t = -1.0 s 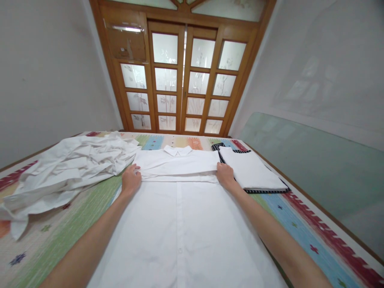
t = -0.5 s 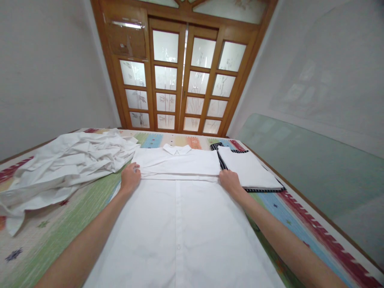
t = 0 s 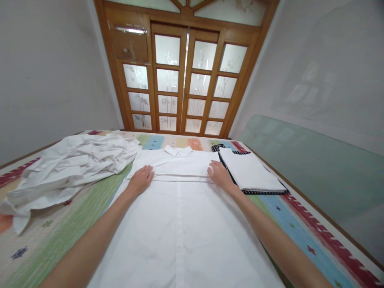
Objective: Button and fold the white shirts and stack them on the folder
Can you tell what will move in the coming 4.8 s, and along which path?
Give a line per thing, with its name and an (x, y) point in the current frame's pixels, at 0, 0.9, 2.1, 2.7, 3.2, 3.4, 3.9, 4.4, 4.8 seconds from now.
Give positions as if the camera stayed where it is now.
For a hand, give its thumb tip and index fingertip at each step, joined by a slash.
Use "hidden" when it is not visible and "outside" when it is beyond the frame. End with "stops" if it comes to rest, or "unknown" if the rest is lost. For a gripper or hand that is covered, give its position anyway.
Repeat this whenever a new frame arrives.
white button-up collared shirt: (179, 210) (179, 207) (179, 204) (179, 203) (179, 203) (178, 202) stops
left hand: (152, 173)/(154, 168) (155, 171)/(152, 163) (152, 164)/(152, 160) (146, 159)/(147, 159) (146, 155)/(147, 157) (145, 157)/(146, 156) (148, 162)/(150, 160) (151, 163)/(150, 157) (155, 160)/(152, 155)
right hand: (210, 168)/(209, 166) (203, 168)/(206, 165) (201, 166)/(206, 161) (202, 165)/(205, 161) (204, 162)/(208, 160) (204, 162)/(209, 159) (202, 161)/(208, 157) (202, 159)/(211, 156) (195, 158)/(200, 154)

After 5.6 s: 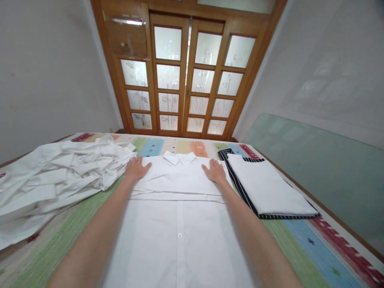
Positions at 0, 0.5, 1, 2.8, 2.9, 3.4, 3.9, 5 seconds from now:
white button-up collared shirt: (180, 218) (181, 225) (182, 237) (184, 258) (185, 259) (183, 261) (180, 263) (181, 242)
left hand: (150, 163)/(141, 158) (149, 172)/(148, 165) (140, 200)/(142, 186) (91, 272)/(102, 242) (90, 271)/(103, 240) (87, 274)/(96, 254) (81, 262)/(84, 251) (104, 223)/(95, 223)
right hand: (203, 165)/(211, 160) (204, 173)/(208, 165) (216, 204)/(212, 188) (255, 242)/(265, 244) (259, 241)/(268, 239) (270, 260)/(254, 232) (273, 248)/(272, 248) (245, 215)/(248, 215)

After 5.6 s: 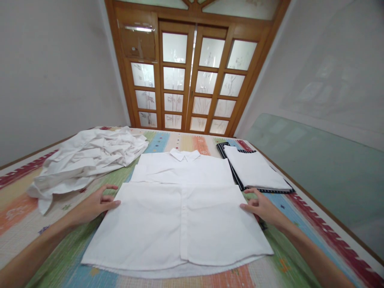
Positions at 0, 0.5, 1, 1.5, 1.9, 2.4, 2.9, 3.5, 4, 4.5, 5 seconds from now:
white button-up collared shirt: (184, 206) (183, 189) (183, 185) (183, 176) stops
left hand: (123, 201)/(120, 192) (128, 175)/(126, 174) (133, 175)/(131, 171) (130, 171)/(129, 161) (136, 171)/(132, 161) (138, 152)/(137, 151) (136, 169)/(133, 166) (136, 174)/(128, 180) (136, 178)/(127, 186) (134, 188)/(120, 196) (131, 190)/(118, 197)
right hand: (240, 204)/(243, 195) (239, 180)/(238, 179) (233, 180)/(232, 174) (237, 173)/(236, 165) (230, 175)/(230, 166) (229, 157)/(229, 157) (230, 175)/(230, 172) (234, 181)/(237, 185) (237, 186)/(240, 193) (239, 188)/(242, 195) (239, 192)/(240, 189)

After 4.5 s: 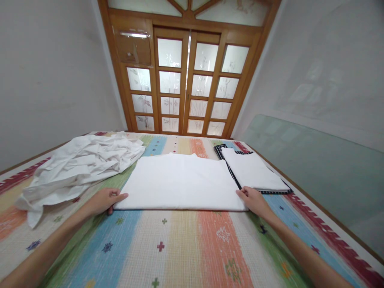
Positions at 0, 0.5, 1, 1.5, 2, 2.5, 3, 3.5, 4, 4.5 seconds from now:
white button-up collared shirt: (181, 182) (181, 182) (180, 184) (180, 184) (181, 184) (180, 184) (182, 192) (178, 199) stops
left hand: (130, 195)/(116, 204) (127, 197)/(114, 205) (126, 204)/(113, 214) (148, 197)/(148, 187) (197, 204)/(195, 190) (190, 203)/(193, 190) (156, 186)/(160, 173) (153, 176)/(148, 161) (160, 176)/(153, 165) (158, 177)/(157, 171)
right hand: (237, 191)/(241, 197) (237, 194)/(239, 191) (237, 195)/(239, 193) (220, 187)/(220, 185) (176, 170)/(173, 164) (182, 167)/(179, 162) (190, 174)/(192, 168) (211, 181)/(210, 175) (209, 177)/(212, 169) (205, 182)/(203, 173)

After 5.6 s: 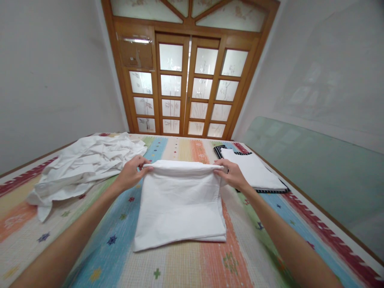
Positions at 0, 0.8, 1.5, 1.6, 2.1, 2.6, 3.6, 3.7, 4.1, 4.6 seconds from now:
white button-up collared shirt: (181, 202) (185, 198) (185, 201) (185, 201) (185, 201) (185, 201) (185, 201) (182, 202) (184, 201) (187, 193)
left hand: (153, 168)/(150, 168) (162, 164)/(157, 168) (181, 184)/(184, 176) (181, 189)/(186, 180) (169, 215)/(173, 192) (177, 204)/(180, 187) (180, 194)/(185, 184) (179, 183)/(182, 176) (176, 176)/(180, 174) (160, 190)/(161, 190)
right hand: (214, 171)/(213, 169) (208, 168)/(210, 166) (183, 187)/(182, 175) (182, 194)/(182, 178) (199, 238)/(187, 214) (192, 193)/(185, 186) (192, 201)/(195, 184) (187, 213)/(185, 192) (180, 236)/(169, 217) (220, 191)/(213, 190)

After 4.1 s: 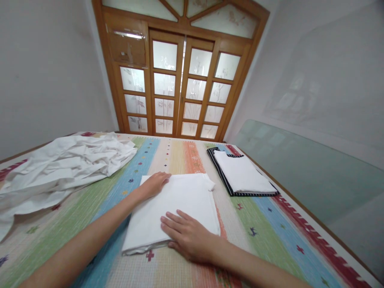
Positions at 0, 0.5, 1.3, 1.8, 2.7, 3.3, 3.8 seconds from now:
white button-up collared shirt: (175, 209) (178, 199) (185, 207) (190, 201) (248, 167) (243, 171) (245, 171)
left hand: (168, 181)/(172, 178) (150, 196)/(151, 197) (166, 198)/(164, 201) (170, 195)/(168, 190) (232, 163)/(227, 158) (229, 167)/(219, 162) (245, 187)/(242, 174)
right hand: (170, 249)/(159, 228) (213, 196)/(206, 195) (206, 199)/(206, 202) (207, 194)/(207, 188) (260, 163)/(257, 159) (254, 169)/(254, 168) unknown

